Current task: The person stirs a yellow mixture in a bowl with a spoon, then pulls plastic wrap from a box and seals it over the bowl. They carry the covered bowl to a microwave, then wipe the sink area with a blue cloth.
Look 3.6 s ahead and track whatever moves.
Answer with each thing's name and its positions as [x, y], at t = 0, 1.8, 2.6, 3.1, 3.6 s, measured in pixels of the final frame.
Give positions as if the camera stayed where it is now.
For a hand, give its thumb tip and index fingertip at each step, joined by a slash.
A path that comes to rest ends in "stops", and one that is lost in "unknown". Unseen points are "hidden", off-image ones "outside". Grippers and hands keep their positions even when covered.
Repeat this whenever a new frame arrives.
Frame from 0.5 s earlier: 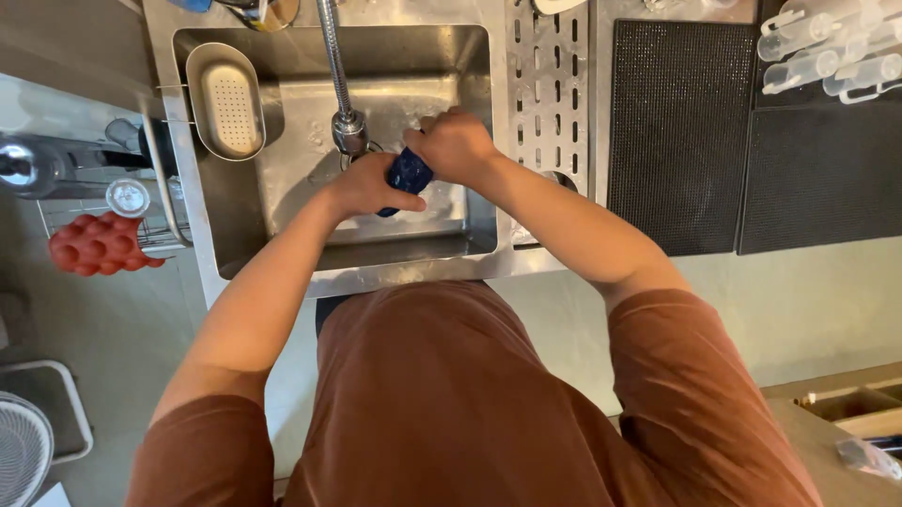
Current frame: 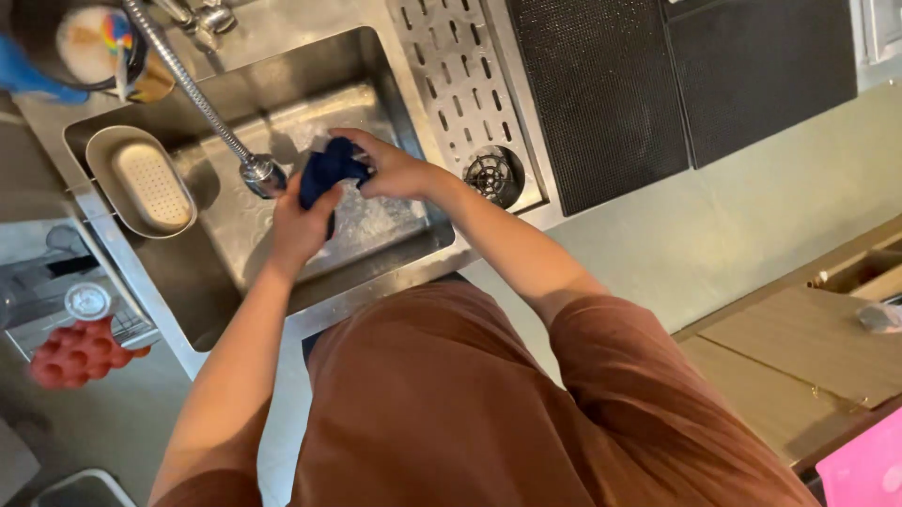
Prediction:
blue cloth: [328, 169] [320, 164] [579, 278] [901, 287] outside
left hand: [339, 189]/[318, 170] [280, 153]/[270, 165] [515, 262]/[516, 255] [808, 295]/[850, 246] outside
right hand: [366, 195]/[332, 132] [332, 215]/[326, 184] [672, 291]/[650, 296] outside outside

